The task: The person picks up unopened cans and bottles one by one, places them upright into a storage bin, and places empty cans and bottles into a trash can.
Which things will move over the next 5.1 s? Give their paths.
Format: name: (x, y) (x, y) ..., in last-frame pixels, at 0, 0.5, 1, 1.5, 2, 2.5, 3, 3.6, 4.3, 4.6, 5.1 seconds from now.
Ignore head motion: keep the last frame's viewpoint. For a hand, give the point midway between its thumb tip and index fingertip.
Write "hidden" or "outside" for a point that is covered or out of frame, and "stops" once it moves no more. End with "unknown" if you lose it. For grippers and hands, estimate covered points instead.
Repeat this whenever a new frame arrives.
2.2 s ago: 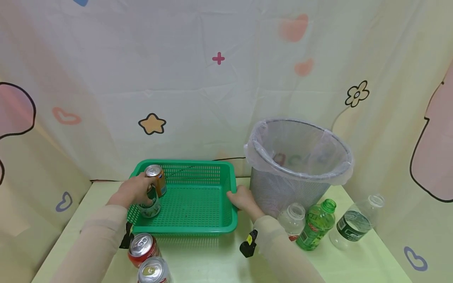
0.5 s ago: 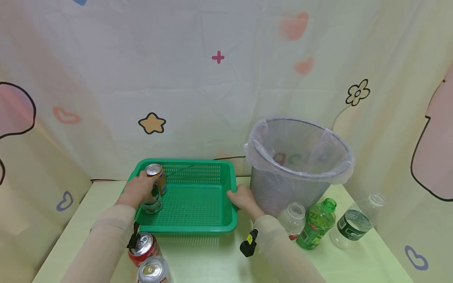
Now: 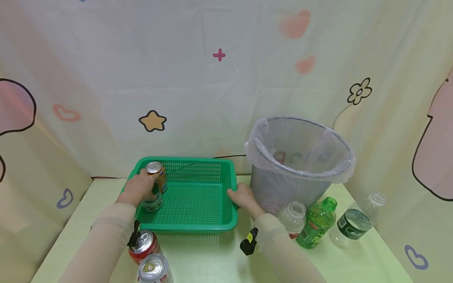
left hand: (164, 184) (165, 184) (165, 183) (163, 183) (165, 186) (169, 194) (174, 204) (172, 218) (164, 231) (162, 233) (159, 238)

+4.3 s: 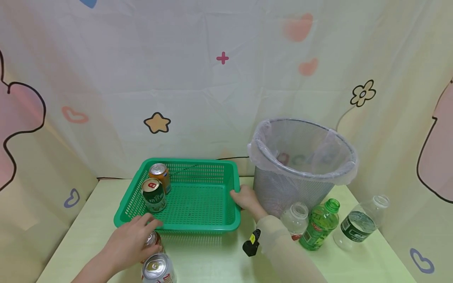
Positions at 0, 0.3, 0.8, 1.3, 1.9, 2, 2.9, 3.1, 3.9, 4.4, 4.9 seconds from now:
red can: (150, 246) (150, 246) (149, 246) (145, 250) (144, 251) (144, 251) (144, 252) (144, 252) (143, 253) (141, 254) (138, 254)
left hand: (167, 231) (166, 233) (163, 238) (157, 242) (157, 245) (157, 247) (158, 249) (158, 249) (159, 250) (156, 250) (153, 250)

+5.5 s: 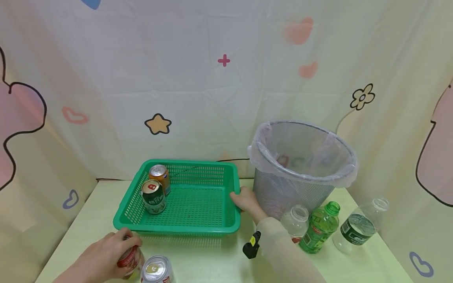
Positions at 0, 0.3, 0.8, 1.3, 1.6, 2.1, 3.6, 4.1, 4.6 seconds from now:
red can: (130, 259) (123, 255) (115, 247) (110, 239) (110, 233) (112, 219) (132, 203) (139, 205) (143, 206)
left hand: (145, 252) (140, 247) (131, 241) (126, 234) (125, 227) (126, 214) (146, 198) (153, 198) (156, 197)

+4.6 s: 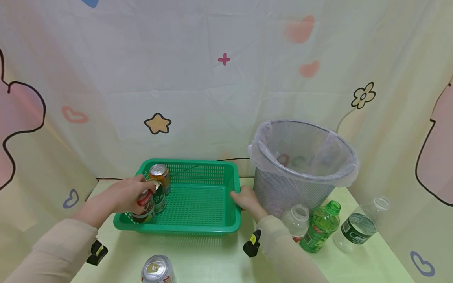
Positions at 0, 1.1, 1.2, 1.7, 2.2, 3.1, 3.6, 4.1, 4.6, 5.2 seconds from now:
left hand: (156, 197) (157, 205) (157, 206) (158, 207) (159, 208) (159, 207) (156, 205) stops

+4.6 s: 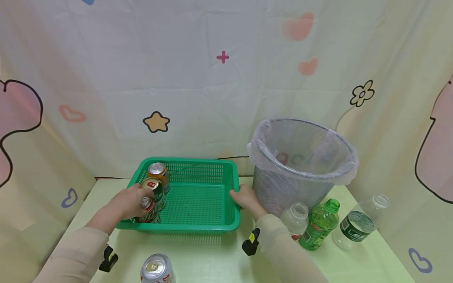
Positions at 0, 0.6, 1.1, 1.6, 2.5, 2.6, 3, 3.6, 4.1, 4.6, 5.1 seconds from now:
left hand: (156, 203) (156, 202) (157, 200) (163, 205) (179, 228) (180, 231) (183, 243) (183, 258) (181, 263) (179, 265) (179, 267)

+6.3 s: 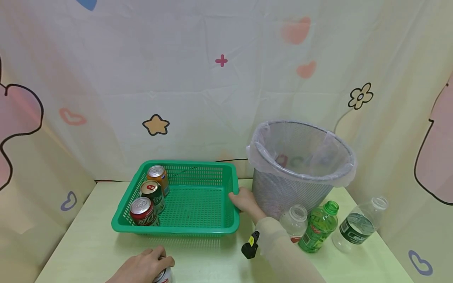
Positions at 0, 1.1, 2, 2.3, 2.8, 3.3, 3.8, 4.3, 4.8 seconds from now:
white can with red lettering: (163, 276) (165, 269) (167, 250) (169, 240) (171, 225) (172, 213) (172, 205) (173, 196) (174, 191)
left hand: (178, 271) (178, 261) (176, 241) (178, 233) (178, 218) (178, 207) (180, 198) (182, 189) (183, 183)

